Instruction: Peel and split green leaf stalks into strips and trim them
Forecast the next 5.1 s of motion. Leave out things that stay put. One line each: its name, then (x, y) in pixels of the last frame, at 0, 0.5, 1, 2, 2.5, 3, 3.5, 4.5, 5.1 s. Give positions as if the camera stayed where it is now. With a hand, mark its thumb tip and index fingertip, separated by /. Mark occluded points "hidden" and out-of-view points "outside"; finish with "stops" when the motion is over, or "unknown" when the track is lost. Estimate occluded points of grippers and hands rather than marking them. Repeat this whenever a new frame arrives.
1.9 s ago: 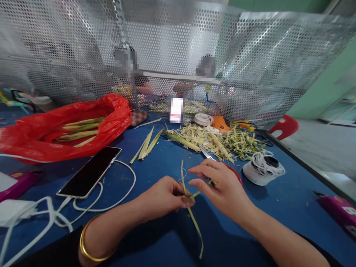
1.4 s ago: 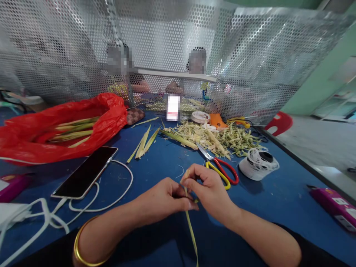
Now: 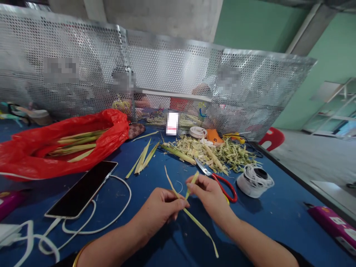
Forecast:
knotted green leaf strips: (184, 203) (186, 209) (178, 180) (175, 179) (178, 188) (176, 185) (182, 196) (184, 206) (178, 186)
left hand: (190, 199)/(190, 208) (196, 212)/(183, 230) (181, 182)/(184, 179) (178, 183)/(180, 175) (184, 184)/(182, 188) (181, 181)/(180, 185) (189, 191)/(189, 198) (188, 216)/(180, 228) (179, 183)/(183, 180)
right hand: (188, 183)/(187, 182) (184, 196)/(186, 203) (208, 180)/(203, 177) (177, 200)/(179, 211) (186, 193)/(185, 199) (185, 193)/(184, 201) (187, 181)/(190, 192) (185, 198)/(186, 205) (198, 172)/(191, 179)

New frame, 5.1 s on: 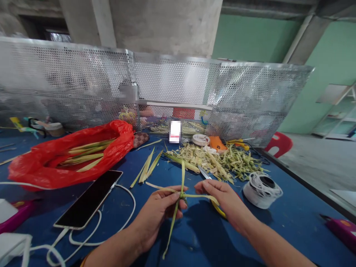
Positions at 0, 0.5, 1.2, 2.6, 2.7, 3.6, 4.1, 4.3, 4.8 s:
knotted green leaf strips: (182, 195) (186, 202) (188, 205) (189, 213) (186, 208) (186, 203) (191, 224) (192, 229) (185, 204)
left hand: (183, 192)/(187, 189) (188, 197)/(192, 196) (190, 200)/(192, 202) (192, 207)/(193, 209) (190, 203)/(191, 204) (191, 202)/(192, 200) (198, 220)/(200, 227) (200, 226)/(200, 234) (185, 200)/(193, 204)
right hand: (202, 181)/(196, 188) (188, 206)/(192, 210) (193, 203)/(191, 207) (190, 199)/(193, 204) (192, 194)/(192, 201) (195, 198)/(193, 205) (191, 196)/(194, 200) (189, 201)/(194, 209) (191, 214)/(185, 220)

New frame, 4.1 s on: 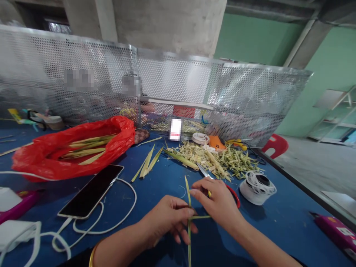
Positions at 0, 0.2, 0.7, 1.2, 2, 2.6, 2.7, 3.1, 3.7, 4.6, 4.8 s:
knotted green leaf strips: (190, 216) (191, 220) (184, 197) (183, 198) (182, 196) (179, 194) (181, 194) (189, 200) (183, 190) (185, 194) (185, 195)
left hand: (196, 212)/(198, 219) (198, 218)/(198, 225) (185, 194)/(192, 198) (189, 199)/(191, 199) (186, 192)/(186, 189) (186, 191)/(184, 189) (189, 197)/(189, 195) (193, 202)/(198, 208) (189, 192)/(188, 188) (186, 196)/(188, 196) (188, 198)/(188, 199)
right hand: (190, 190)/(193, 194) (188, 195)/(193, 202) (191, 206)/(184, 211) (178, 224)/(169, 216) (191, 196)/(193, 202) (186, 218)/(176, 214) (191, 203)/(184, 208) (194, 193)/(196, 199) (191, 187)/(191, 188) (191, 196)/(192, 204) (192, 198)/(191, 205)

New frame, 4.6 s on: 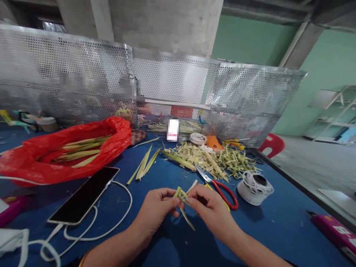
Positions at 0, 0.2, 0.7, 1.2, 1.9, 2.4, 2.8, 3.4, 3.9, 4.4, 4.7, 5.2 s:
knotted green leaf strips: (181, 196) (182, 197) (186, 206) (190, 220) (188, 221) (180, 196) (187, 208) (177, 190) stops
left hand: (183, 198)/(185, 198) (185, 200)/(185, 201) (187, 210)/(191, 209) (188, 227)/(192, 233) (197, 222)/(195, 235) (189, 194)/(187, 204) (194, 210)/(193, 218) (180, 187)/(183, 192) (184, 195)/(184, 194) (182, 190)/(184, 191) (184, 192)/(183, 192) (181, 189)/(182, 195)
right hand: (188, 198)/(189, 206) (189, 200)/(188, 208) (190, 203)/(188, 198) (188, 203)/(190, 207) (189, 187)/(194, 194) (197, 181)/(197, 178) (192, 186)/(193, 196) (187, 207)/(177, 204) (177, 240)/(171, 231) (188, 196)/(190, 200) (185, 203)/(192, 218) (186, 196)/(190, 212)

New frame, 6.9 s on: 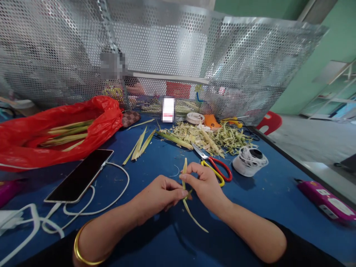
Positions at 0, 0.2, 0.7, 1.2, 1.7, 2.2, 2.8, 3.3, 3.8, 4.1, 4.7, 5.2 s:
knotted green leaf strips: (185, 192) (185, 195) (179, 178) (174, 168) (173, 171) (175, 171) (173, 173) (172, 173) (179, 183) stops
left hand: (191, 190)/(187, 205) (189, 197)/(186, 212) (183, 174)/(186, 179) (179, 173)/(178, 165) (177, 174)/(175, 164) (180, 177)/(180, 172) (178, 171)/(177, 172) (179, 170)/(178, 171) (187, 183)/(187, 188) (186, 183)/(184, 196) (187, 184)/(176, 200) (187, 183)/(183, 196)
right hand: (181, 174)/(187, 181) (181, 175)/(187, 184) (198, 159)/(193, 157) (174, 184)/(179, 196) (171, 190)/(182, 202) (184, 174)/(183, 180) (184, 179)/(188, 189) (179, 182)/(183, 193) (180, 169)/(187, 179) (186, 168)/(186, 153) (182, 171)/(181, 176) (181, 169)/(186, 177)

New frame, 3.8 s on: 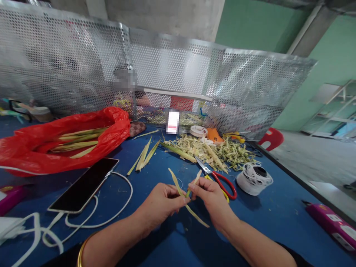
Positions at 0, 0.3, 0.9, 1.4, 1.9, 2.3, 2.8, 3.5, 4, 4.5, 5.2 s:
knotted green leaf strips: (185, 198) (184, 198) (186, 198) (185, 199) (177, 183) (178, 184) (182, 176) (182, 182) (176, 182) (181, 191) (185, 209)
left hand: (193, 198)/(193, 204) (192, 198)/(189, 212) (193, 200)/(181, 216) (192, 198)/(188, 213) (183, 183)/(181, 181) (183, 185)/(181, 183) (186, 191)/(186, 172) (184, 181)/(184, 176) (181, 180)/(182, 179) (186, 188)/(186, 188) (200, 215)/(196, 227)
right hand: (186, 183)/(192, 194) (191, 182)/(192, 167) (188, 185)/(187, 190) (187, 183)/(191, 191) (184, 192)/(182, 192) (186, 193)/(185, 203) (180, 188)/(182, 194) (186, 186)/(189, 199) (183, 193)/(188, 209) (190, 179)/(192, 186) (183, 195)/(186, 202)

